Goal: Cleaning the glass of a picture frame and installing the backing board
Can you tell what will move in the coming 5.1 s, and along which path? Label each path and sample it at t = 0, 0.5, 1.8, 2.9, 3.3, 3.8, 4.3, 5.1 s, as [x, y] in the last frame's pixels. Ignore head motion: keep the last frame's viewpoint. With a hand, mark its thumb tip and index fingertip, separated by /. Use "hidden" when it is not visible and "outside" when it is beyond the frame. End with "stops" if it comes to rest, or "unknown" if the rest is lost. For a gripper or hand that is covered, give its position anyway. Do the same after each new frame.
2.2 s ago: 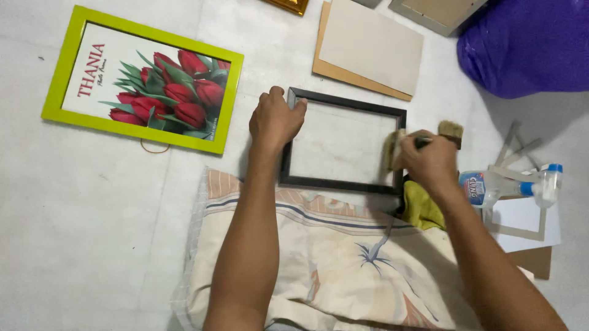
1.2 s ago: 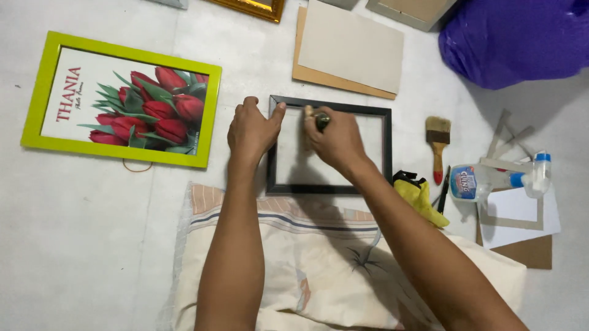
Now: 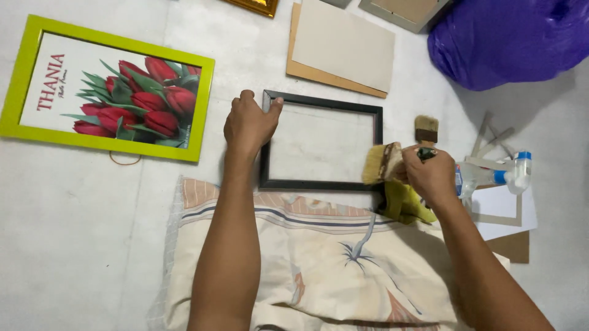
wide paintbrush with green-tipped handle: [396, 162] [304, 147] [404, 142] stops
yellow cloth with black trim: [403, 201] [403, 201] [400, 199] [359, 139] [355, 147] [311, 157] [290, 131] [288, 159]
black picture frame with glass: [322, 143] [324, 144] [322, 143] [338, 139] [338, 139] [325, 143] stops
left hand: [279, 102]/[252, 100] [279, 104]/[248, 101] [280, 110]/[251, 101] [346, 138]/[346, 125] [353, 141]/[322, 159] [282, 101]/[256, 85] [275, 109]/[257, 94] [273, 110]/[258, 99]
right hand: [403, 156]/[399, 163] [318, 141]/[314, 140] [410, 206]/[413, 187] [378, 140]/[366, 128] [354, 148]/[355, 131] [321, 178]/[308, 156] [300, 153]/[291, 135] [292, 179]/[281, 153]

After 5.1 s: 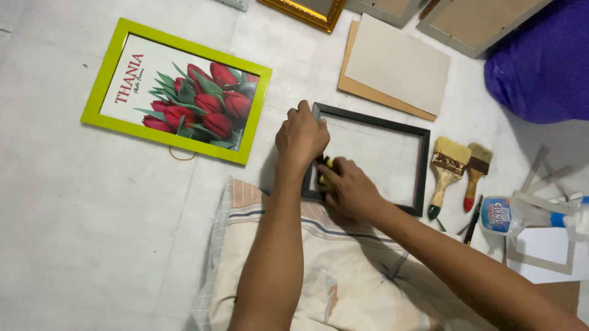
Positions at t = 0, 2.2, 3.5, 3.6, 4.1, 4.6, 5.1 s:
yellow cloth with black trim: [328, 173] [338, 139] [340, 150] [368, 152] [325, 155] [367, 168] [387, 186]
black picture frame with glass: [367, 161] [369, 167] [360, 160] stops
left hand: [320, 124]/[306, 112] [512, 282]/[502, 284] [313, 143]/[300, 135] [313, 143]/[300, 134] [311, 142]/[298, 135] [291, 155]/[289, 125] [291, 176]/[279, 140]
right hand: [329, 193]/[320, 165] [337, 152]/[334, 130] [340, 153]/[350, 136] [366, 153]/[378, 141] [324, 159]/[337, 140] [378, 192]/[364, 165] [385, 209]/[370, 182]

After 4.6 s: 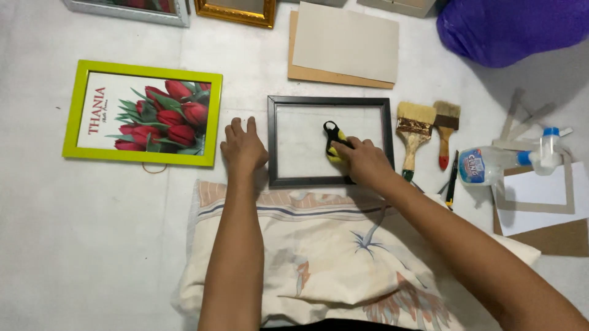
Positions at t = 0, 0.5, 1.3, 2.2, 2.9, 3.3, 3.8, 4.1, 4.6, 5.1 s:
yellow cloth with black trim: [337, 147] [361, 161] [357, 134] [361, 147] [358, 146] [362, 144] [358, 146] [360, 126] [353, 153] [357, 149]
left hand: [255, 149]/[250, 121] [262, 168]/[246, 137] [275, 206]/[257, 140] [273, 202]/[254, 138] stops
right hand: [351, 168]/[333, 145] [364, 184]/[344, 160] [357, 152]/[345, 129] [366, 169]/[367, 157] [373, 155]/[373, 151] [373, 153]/[373, 147] [366, 162]/[369, 148] [369, 154]/[369, 140] [372, 157]/[363, 144] [361, 182]/[358, 175]

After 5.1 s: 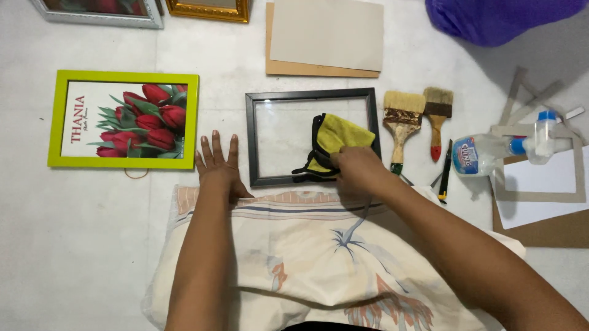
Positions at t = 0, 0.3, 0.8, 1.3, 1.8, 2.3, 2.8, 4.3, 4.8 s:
yellow cloth with black trim: [337, 144] [339, 152] [340, 150] [330, 155] [327, 155] [355, 114] [355, 155] [332, 119] [321, 155]
left hand: [253, 202]/[231, 136] [253, 203]/[232, 137] [254, 203]/[232, 137] [255, 202]/[233, 136] [255, 202]/[232, 136] [256, 203]/[233, 138] [264, 198]/[232, 138] [269, 188]/[233, 139] [270, 188]/[233, 138]
right hand: [342, 178]/[339, 171] [352, 159]/[358, 157] [353, 154]/[356, 135] [347, 161]/[344, 148] [347, 171]/[340, 150] [352, 128]/[363, 108] [355, 162]/[366, 152] [339, 124]/[333, 118] [328, 160]/[323, 152]

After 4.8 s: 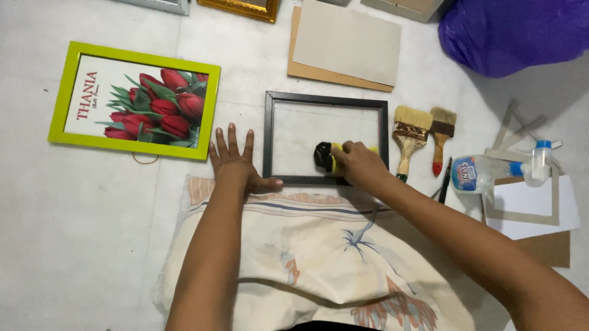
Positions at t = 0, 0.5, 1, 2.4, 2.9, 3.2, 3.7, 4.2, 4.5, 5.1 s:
yellow cloth with black trim: [334, 157] [329, 120] [316, 145] [290, 121] [291, 134] [289, 109] [287, 158] [285, 113] [287, 161] [308, 134]
right hand: [341, 163]/[336, 154] [335, 122]/[331, 122] [325, 152]/[322, 146] [297, 130]/[290, 118] [291, 149]/[292, 137] [294, 117]/[289, 110] [289, 174]/[291, 164] [288, 134]/[286, 122] [291, 179]/[289, 170] [295, 148]/[288, 144]

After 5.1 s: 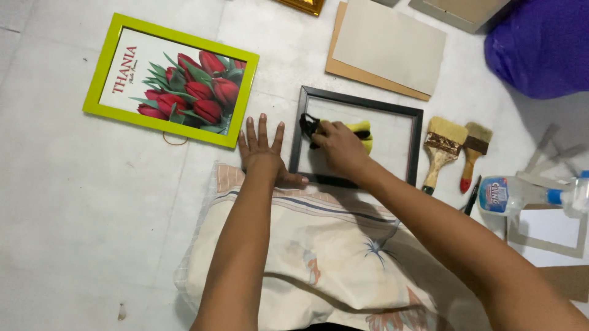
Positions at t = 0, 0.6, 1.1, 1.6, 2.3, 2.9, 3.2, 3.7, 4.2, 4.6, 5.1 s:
yellow cloth with black trim: [337, 133] [350, 111] [354, 166] [365, 116] [372, 122] [369, 152] [372, 130] [368, 150] [380, 123] [376, 136] [368, 135]
right hand: [323, 146]/[316, 141] [358, 119]/[350, 112] [360, 185]/[351, 164] [371, 128]/[364, 112] [379, 139]/[374, 119] [384, 177]/[372, 147] [389, 135]/[376, 122] [388, 162]/[371, 143] [394, 134]/[382, 119] [391, 149]/[377, 132] [381, 143]/[374, 128]

